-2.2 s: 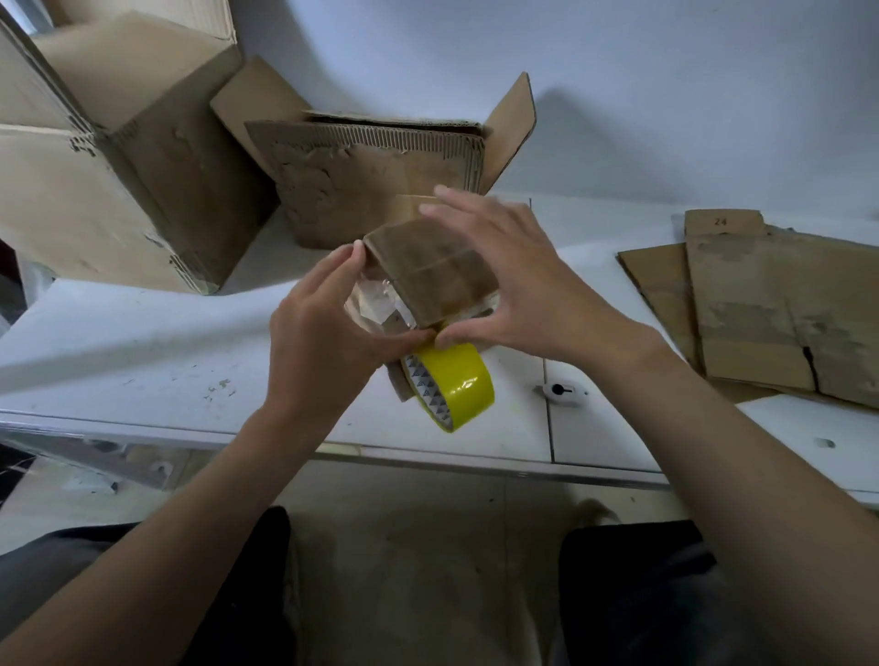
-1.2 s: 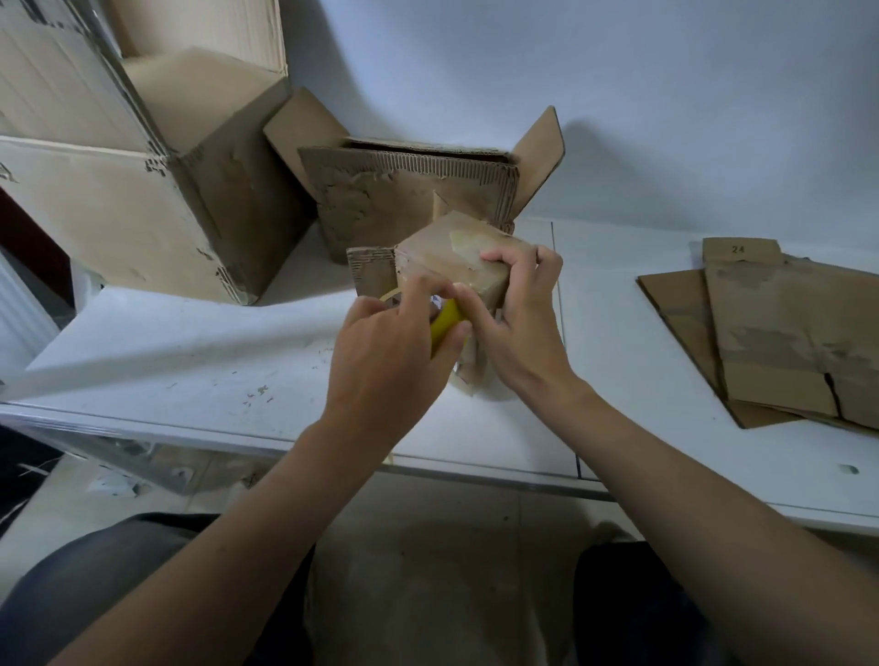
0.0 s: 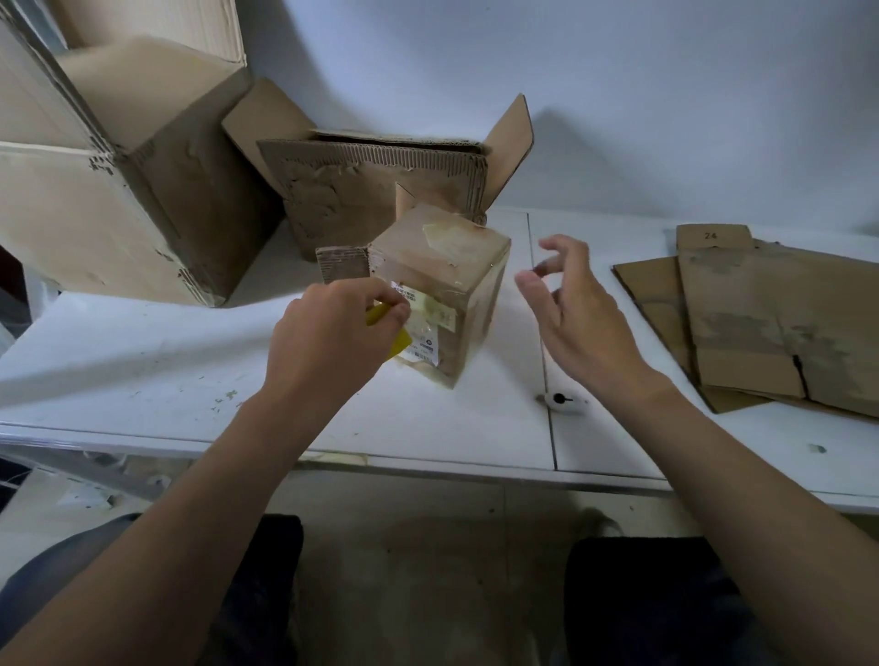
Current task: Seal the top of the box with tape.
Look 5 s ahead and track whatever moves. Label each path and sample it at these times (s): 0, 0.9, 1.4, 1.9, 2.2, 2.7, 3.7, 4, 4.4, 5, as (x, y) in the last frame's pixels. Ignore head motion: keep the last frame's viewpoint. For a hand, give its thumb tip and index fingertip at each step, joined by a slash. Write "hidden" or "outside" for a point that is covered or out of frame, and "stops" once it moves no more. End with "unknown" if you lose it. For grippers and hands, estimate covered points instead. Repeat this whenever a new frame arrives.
small cardboard box with white label: (437, 288) (437, 288) (437, 288) (437, 288) (437, 288) (419, 292) (515, 289) (623, 246) (578, 238) (551, 204)
yellow tape roll: (387, 330) (387, 349) (382, 354) (360, 386) (368, 383) (366, 373) (391, 366) (455, 325) (448, 299) (443, 290)
small white box cutter: (564, 400) (461, 318) (454, 336) (508, 378) (525, 396) (533, 402) stops
left hand: (406, 298)/(404, 290) (399, 295)/(394, 291) (398, 297)/(394, 298) (381, 323)/(379, 324) (387, 319)/(384, 316) (384, 309)/(383, 308) (408, 297)/(402, 295) (464, 276)/(458, 262) (457, 274)/(454, 255) (450, 267)/(451, 251)
right hand: (520, 273)/(538, 245) (436, 324)/(452, 303) (433, 337)/(448, 331) (488, 389)/(490, 377) (505, 377)/(505, 364) (428, 289)/(432, 250) (535, 307)/(588, 243) (613, 277)/(685, 236) (550, 296)/(584, 263) (541, 286)/(548, 237)

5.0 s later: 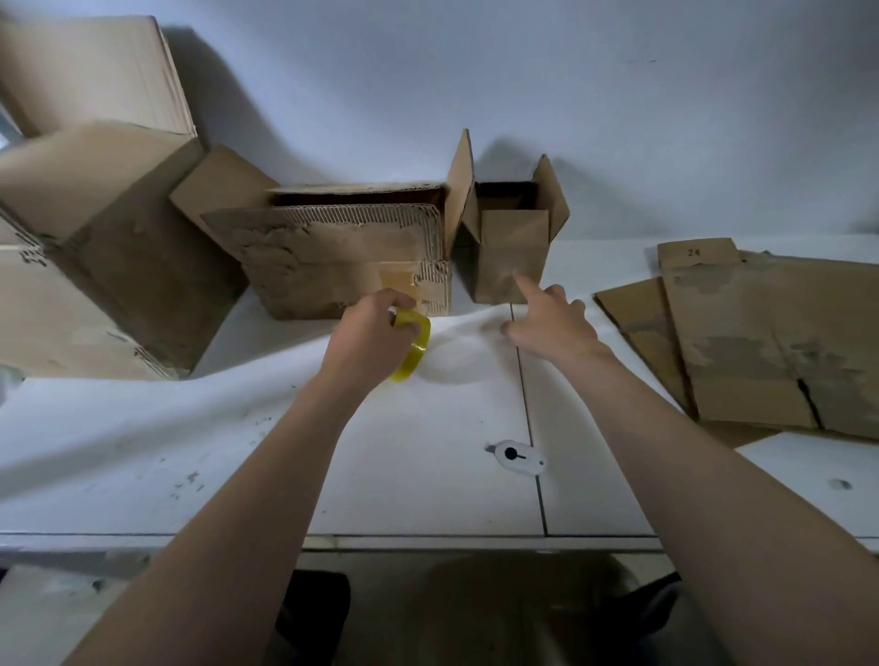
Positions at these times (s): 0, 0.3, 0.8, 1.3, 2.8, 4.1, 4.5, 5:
yellow tape roll: (408, 343) (504, 398) (607, 395) (540, 393) (543, 415) (298, 396) (218, 429) (205, 427)
small white box cutter: (518, 457) (518, 457) (518, 457) (518, 457) (518, 457) (518, 457) (523, 457) (409, 413)
left hand: (413, 319)/(414, 302) (482, 343)/(485, 325) (544, 374)/(520, 304) (501, 345)/(488, 322) (504, 328)/(512, 340) (354, 388)/(321, 331) (239, 418)/(248, 384) (240, 425)/(289, 409)
right hand: (515, 326)/(518, 273) (499, 309)/(497, 309) (550, 311)/(551, 329) (518, 314)/(519, 330) (523, 307)/(531, 306) (404, 379)/(405, 369) (482, 459)/(478, 430) (406, 417)/(413, 416)

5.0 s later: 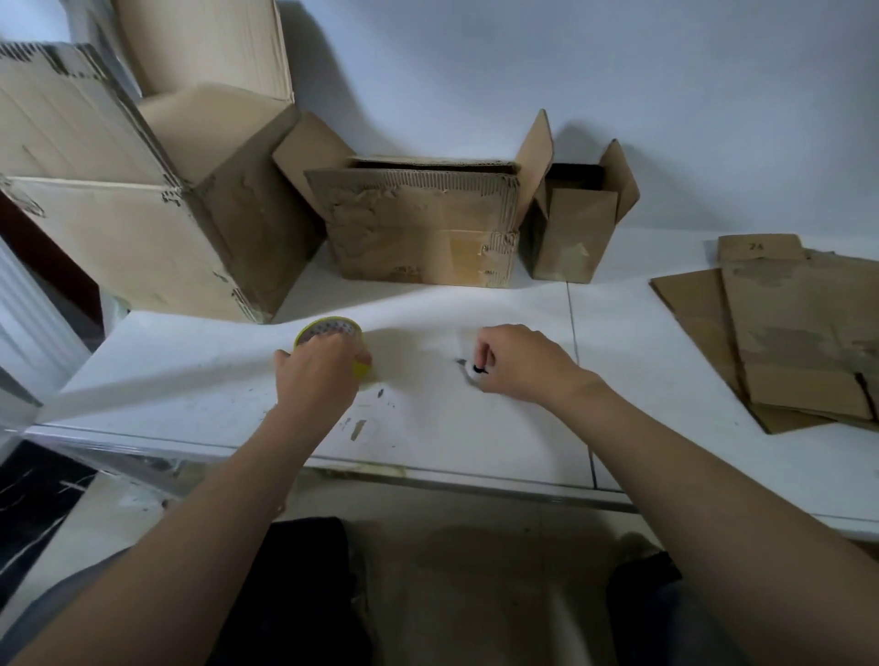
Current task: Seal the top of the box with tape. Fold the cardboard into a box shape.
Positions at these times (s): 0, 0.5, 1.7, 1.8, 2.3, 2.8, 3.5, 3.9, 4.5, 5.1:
yellow tape roll: (334, 346) (245, 352) hidden hidden hidden (246, 357) stops
small white box cutter: (477, 369) (367, 354) hidden hidden (369, 355) stops
worn cardboard box marked 24: (803, 330) hidden outside outside outside outside (852, 282) (854, 301) (855, 304) (811, 300)
left hand: (329, 364)/(369, 356) (277, 382)/(287, 363) (876, 432)/outside (863, 396)/(868, 368) (785, 251)/(769, 253) (602, 219)/(629, 210) (623, 265)/(579, 253) (619, 319)/(609, 270) (651, 331)/(645, 270) (634, 326)/(653, 283)
right hand: (475, 372)/(482, 372) (368, 355)/(367, 349) outside outside outside outside outside outside outside (864, 309)/(863, 259)

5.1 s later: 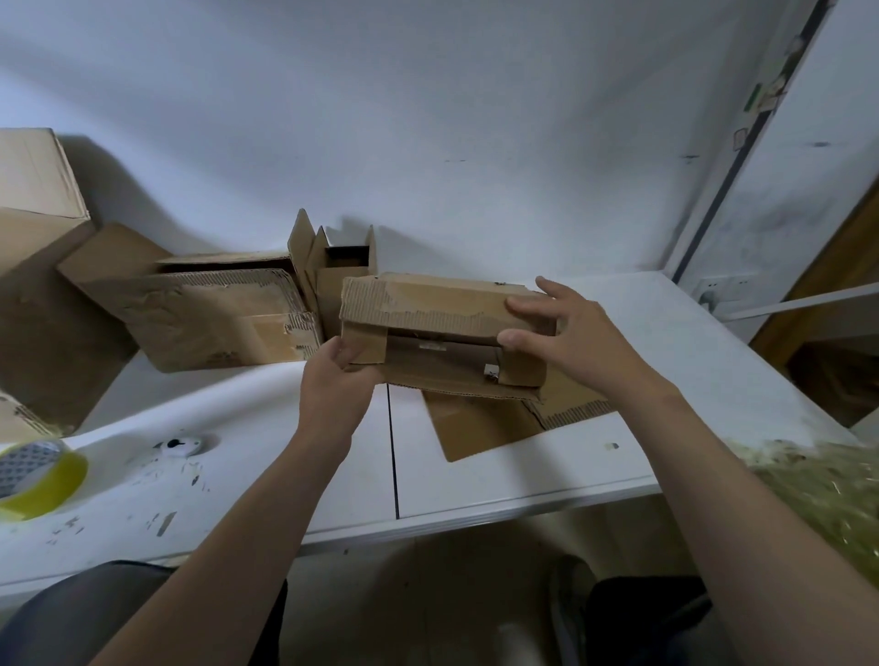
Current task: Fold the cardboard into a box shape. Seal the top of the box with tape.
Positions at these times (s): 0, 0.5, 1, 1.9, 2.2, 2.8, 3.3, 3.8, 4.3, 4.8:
yellow tape roll: (36, 479) (36, 479) (36, 479) (36, 479) (36, 479) (36, 479) (31, 466) (92, 437) (217, 308) (300, 222)
worn cardboard box marked 24: (446, 336) (444, 333) (453, 323) (361, 363) (357, 380) (372, 374) (391, 372) (391, 372) (372, 381) (361, 388)
left hand: (379, 373)/(376, 339) (360, 355)/(351, 320) (397, 325)/(372, 317) (257, 299)/(243, 286) (245, 322)/(257, 295) (191, 317)/(197, 297) (61, 485)/(50, 470) (33, 449)/(66, 430) (151, 296)/(155, 257) (213, 151)/(247, 152)
right hand: (503, 335)/(507, 301) (523, 327)/(516, 307) (537, 315)/(539, 291) (447, 320)/(449, 302) (420, 312)/(418, 297) (257, 344)/(267, 316) (244, 349)/(264, 339) (246, 352)/(260, 347) (253, 348)/(267, 286) (281, 211)/(278, 209)

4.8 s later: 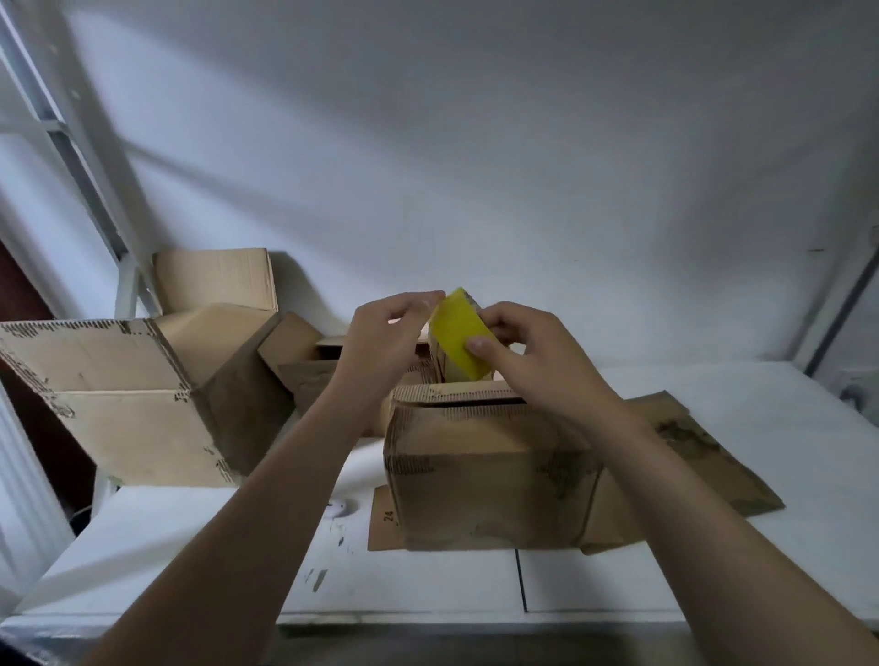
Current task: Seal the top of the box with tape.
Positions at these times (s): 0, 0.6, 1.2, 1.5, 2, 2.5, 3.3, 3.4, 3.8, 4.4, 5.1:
yellow tape roll: (463, 334) (486, 340) (466, 383) (495, 386) (509, 383) (482, 388) (465, 391) (466, 392) (474, 392) (481, 393) (471, 387)
left hand: (425, 295)/(447, 294) (447, 325)/(449, 337) (426, 385)/(430, 388) (428, 387)/(430, 395) (400, 382)/(402, 391) (349, 399)/(348, 410) (342, 429)/(343, 439) (342, 427)/(343, 436) (355, 441)/(360, 451) (388, 449)/(395, 469) (402, 418)/(400, 379)
right hand: (469, 337)/(466, 336) (476, 327)/(480, 278) (489, 391)/(460, 354) (515, 377)/(467, 364) (525, 383)/(479, 363) (501, 393)/(448, 374) (453, 410)/(411, 386) (453, 408)/(410, 386) (453, 405)/(407, 387) (449, 409)/(413, 386) (494, 391)/(434, 358)

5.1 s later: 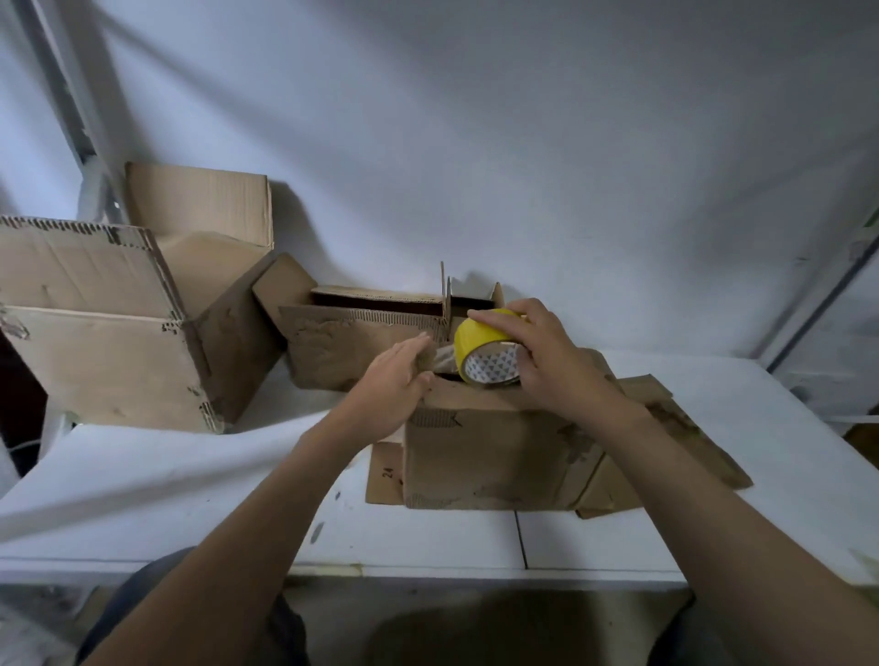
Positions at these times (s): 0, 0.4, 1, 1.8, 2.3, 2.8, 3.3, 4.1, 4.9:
yellow tape roll: (490, 349) (490, 345) (484, 349) (538, 353) (491, 353) (505, 350) (551, 357) (571, 355) (547, 352)
worn cardboard box marked 24: (497, 437) (500, 437) (503, 439) (509, 437) (470, 447) (470, 440) (475, 436) (478, 434) (481, 433)
left hand: (427, 372)/(425, 332) (432, 373)/(441, 345) (480, 409)/(429, 346) (477, 411)/(432, 347) (428, 407)/(392, 346) (434, 403)/(388, 346) (437, 408)/(397, 349) (446, 408)/(410, 351) (497, 411)/(447, 359)
right hand: (528, 352)/(473, 312) (515, 333)/(464, 315) (504, 344)/(469, 301) (558, 363)/(559, 312) (502, 352)/(493, 313) (501, 340)/(472, 320) (566, 355)/(545, 318) (591, 358)/(593, 313) (565, 329)/(521, 312)

